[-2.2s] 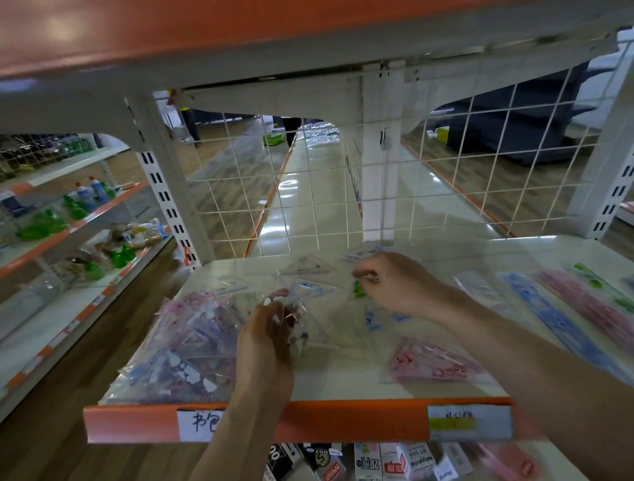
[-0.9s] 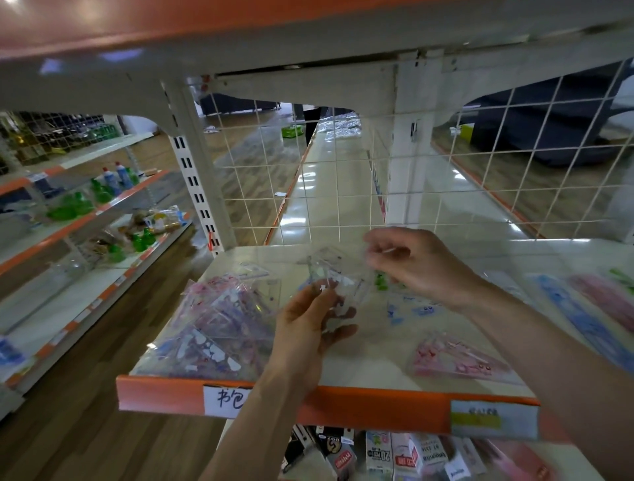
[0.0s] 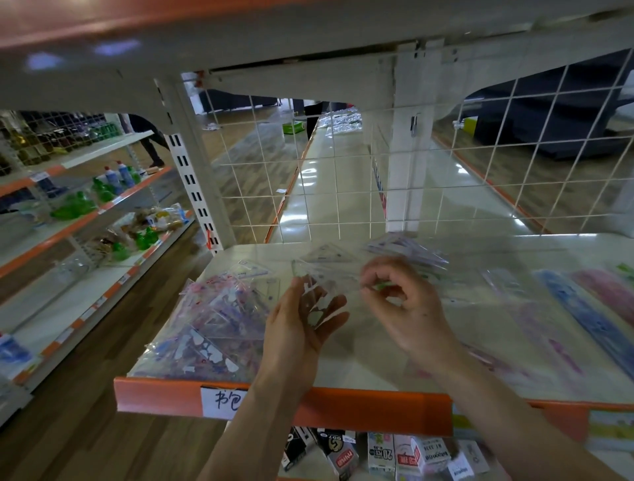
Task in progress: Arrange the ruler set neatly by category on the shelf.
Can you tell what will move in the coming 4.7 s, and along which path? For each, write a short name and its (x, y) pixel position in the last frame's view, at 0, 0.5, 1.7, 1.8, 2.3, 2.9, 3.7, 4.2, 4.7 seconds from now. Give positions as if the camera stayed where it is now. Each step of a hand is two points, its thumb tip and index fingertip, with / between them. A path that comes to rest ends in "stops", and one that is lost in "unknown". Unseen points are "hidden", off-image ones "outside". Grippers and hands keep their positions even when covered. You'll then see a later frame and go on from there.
green-patterned clear set square: (327, 290) (325, 289) (341, 276) (345, 284) (348, 289) (342, 302) hidden hidden hidden
left hand: (302, 277)/(324, 276) (313, 282)/(322, 279) (329, 289)/(329, 275) (346, 294)/(359, 280) (329, 293)/(335, 278) (309, 292)/(313, 271) (334, 305)/(341, 292) (217, 315)/(212, 298) (257, 318)/(242, 294)
right hand: (361, 293)/(361, 287) (354, 294)/(346, 281) (356, 294)/(359, 285) (345, 305)/(346, 293) (376, 292)/(367, 261) (361, 302)/(349, 277) (342, 328)/(337, 318) (252, 362)/(248, 293) (270, 350)/(254, 296)

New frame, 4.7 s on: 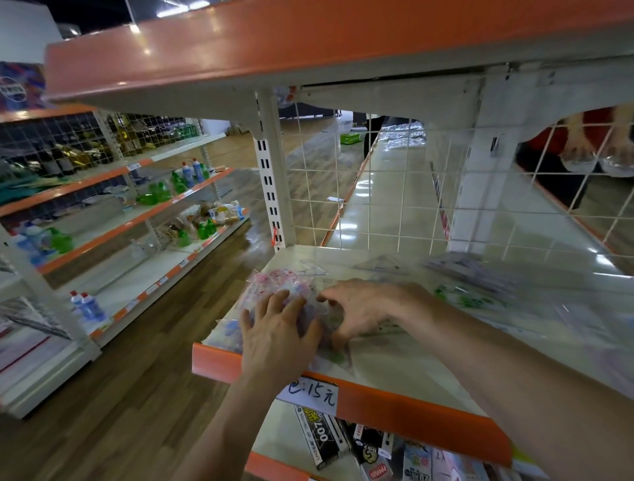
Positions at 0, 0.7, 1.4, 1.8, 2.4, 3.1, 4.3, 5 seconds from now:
green-patterned clear set square: hidden (335, 347) (342, 335) (338, 342) (333, 344) (359, 321) (380, 327) (380, 327)
left hand: (318, 313)/(305, 289) (308, 312)/(301, 293) (321, 311)/(321, 297) (317, 312)/(320, 300) (314, 314)/(320, 301) (305, 309)/(311, 298) (362, 294)/(374, 288) (443, 301)/(452, 301)
right hand: (327, 345)/(315, 293) (337, 309)/(325, 295) (355, 321)/(334, 292) (359, 328)/(327, 310) (344, 344)/(333, 314) (372, 299)/(361, 298) (400, 289)/(394, 295) (488, 301)/(479, 300)

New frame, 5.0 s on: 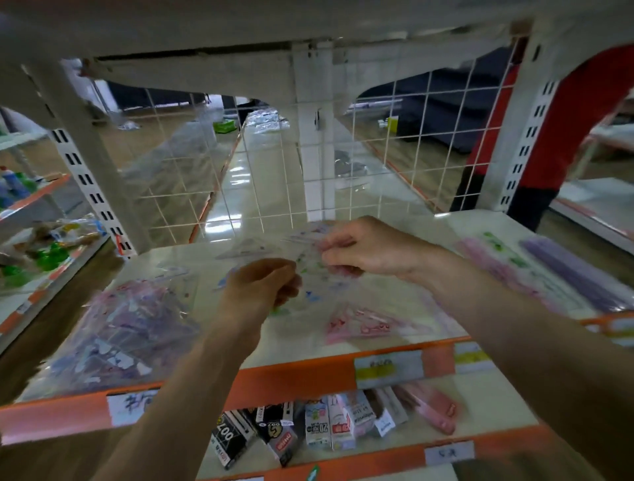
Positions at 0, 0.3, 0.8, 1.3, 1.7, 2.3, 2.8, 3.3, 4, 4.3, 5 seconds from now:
clear set square with purple marks: hidden hidden hidden hidden hidden (138, 317) (117, 277) (79, 308) (56, 284) (53, 287) (238, 251)
clear set square with purple marks: hidden hidden hidden hidden hidden hidden hidden (159, 313) (154, 288) (169, 264) (276, 246)
left hand: (290, 268)/(295, 266) (323, 290)/(330, 288) (346, 319)/(346, 292) (150, 311)/(150, 289) (91, 339)/(73, 326) (114, 327)/(98, 314) (108, 282)/(118, 288) (82, 314)/(92, 313) (61, 294)/(78, 290) (57, 294)/(76, 286) (243, 257)/(251, 254)
right hand: (323, 258)/(319, 259) (369, 281)/(358, 277) (342, 335)/(342, 305) (206, 308)/(204, 295) (126, 343)/(155, 315) (161, 318)/(169, 322) (150, 282)/(148, 289) (150, 345)/(161, 328) (160, 288)/(176, 307) (177, 257)/(170, 267) (271, 252)/(268, 261)

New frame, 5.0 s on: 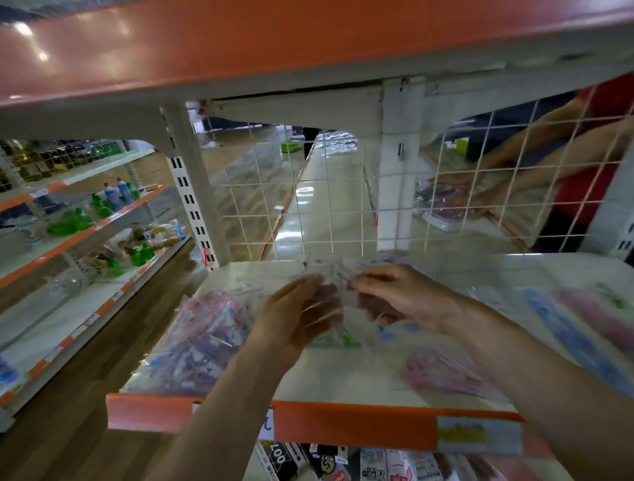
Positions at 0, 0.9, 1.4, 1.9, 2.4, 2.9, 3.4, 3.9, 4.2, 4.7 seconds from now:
clear set square with purple marks: (317, 278) (343, 271) (328, 265) (326, 264) (317, 268) (329, 268) (323, 265) (317, 264) (323, 259) (399, 234)
clear set square with purple marks: (355, 278) (391, 272) (400, 264) (364, 274) (365, 271) (371, 270) (391, 258) (390, 264) (394, 266) (404, 269)
left hand: (321, 284)/(329, 283) (353, 271)/(360, 267) (330, 262)/(334, 265) (331, 262)/(336, 263) (318, 270)/(325, 269) (338, 270)/(345, 264) (323, 258)/(328, 257) (317, 260)/(317, 260) (322, 255)/(321, 256) (338, 253)/(336, 256)
right hand: (350, 283)/(346, 292) (407, 287)/(405, 275) (424, 262)/(423, 269) (370, 268)/(367, 275) (381, 270)/(378, 275) (386, 273)/(375, 261) (408, 260)/(408, 250) (398, 258)/(412, 256) (358, 253)/(353, 258) (428, 245)/(420, 239)

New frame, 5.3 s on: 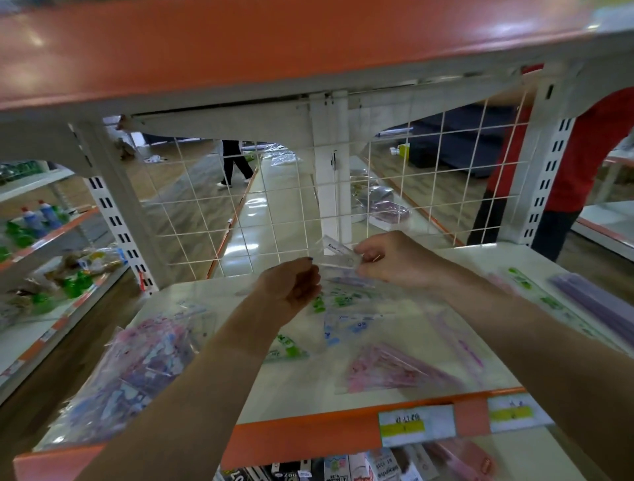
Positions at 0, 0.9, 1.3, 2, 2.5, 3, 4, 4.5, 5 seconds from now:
clear set square with purple marks: (335, 256) (339, 273) (341, 272) stops
blue-patterned clear set square: hidden hidden hidden hidden (149, 378) (124, 341) (75, 371) (91, 343) (177, 296)
blue-patterned clear set square: hidden hidden hidden hidden hidden hidden (134, 398) (151, 364) (252, 298)
left hand: (314, 268)/(316, 265) (289, 264)/(289, 262) (217, 282)/(219, 280) (109, 363)/(113, 348) (119, 375)/(126, 358) (119, 319)/(128, 343) (50, 370)/(65, 360) (56, 355)/(61, 344) (143, 299)/(146, 296)
right hand: (356, 271)/(348, 260) (350, 272)/(356, 262) (267, 276)/(267, 280) (142, 405)/(175, 360) (162, 392)/(181, 366) (158, 323)/(153, 329) (132, 425)/(160, 396) (167, 360)/(164, 355) (276, 296)/(268, 294)

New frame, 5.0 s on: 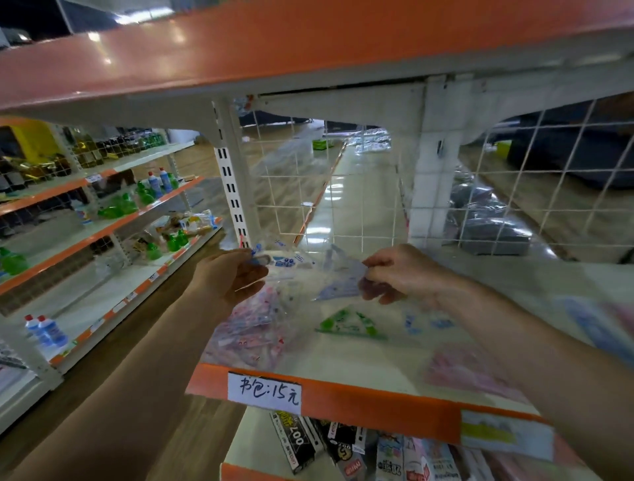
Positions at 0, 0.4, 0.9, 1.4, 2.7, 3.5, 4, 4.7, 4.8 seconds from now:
blue-patterned clear set square: (280, 258) (366, 238) (406, 248) (397, 257) (456, 310) (401, 319) stops
blue-patterned clear set square: (342, 273) (423, 262) (462, 278) (453, 304) (431, 322) hidden hidden hidden hidden
left hand: (252, 256)/(254, 253) (325, 245)/(327, 240) (355, 246)/(359, 245) (345, 248)/(351, 249) (394, 274)/(397, 275) (247, 287)/(250, 285) (211, 314)/(214, 300) (225, 318)/(230, 304) (223, 311)/(230, 302)
right hand: (366, 275)/(357, 272) (439, 269)/(428, 262) (487, 295)/(472, 272) (491, 313)/(475, 294) (464, 313)/(455, 293) (319, 302)/(310, 298) (261, 322)/(248, 292) (259, 323)/(255, 311) (258, 317)/(260, 316)

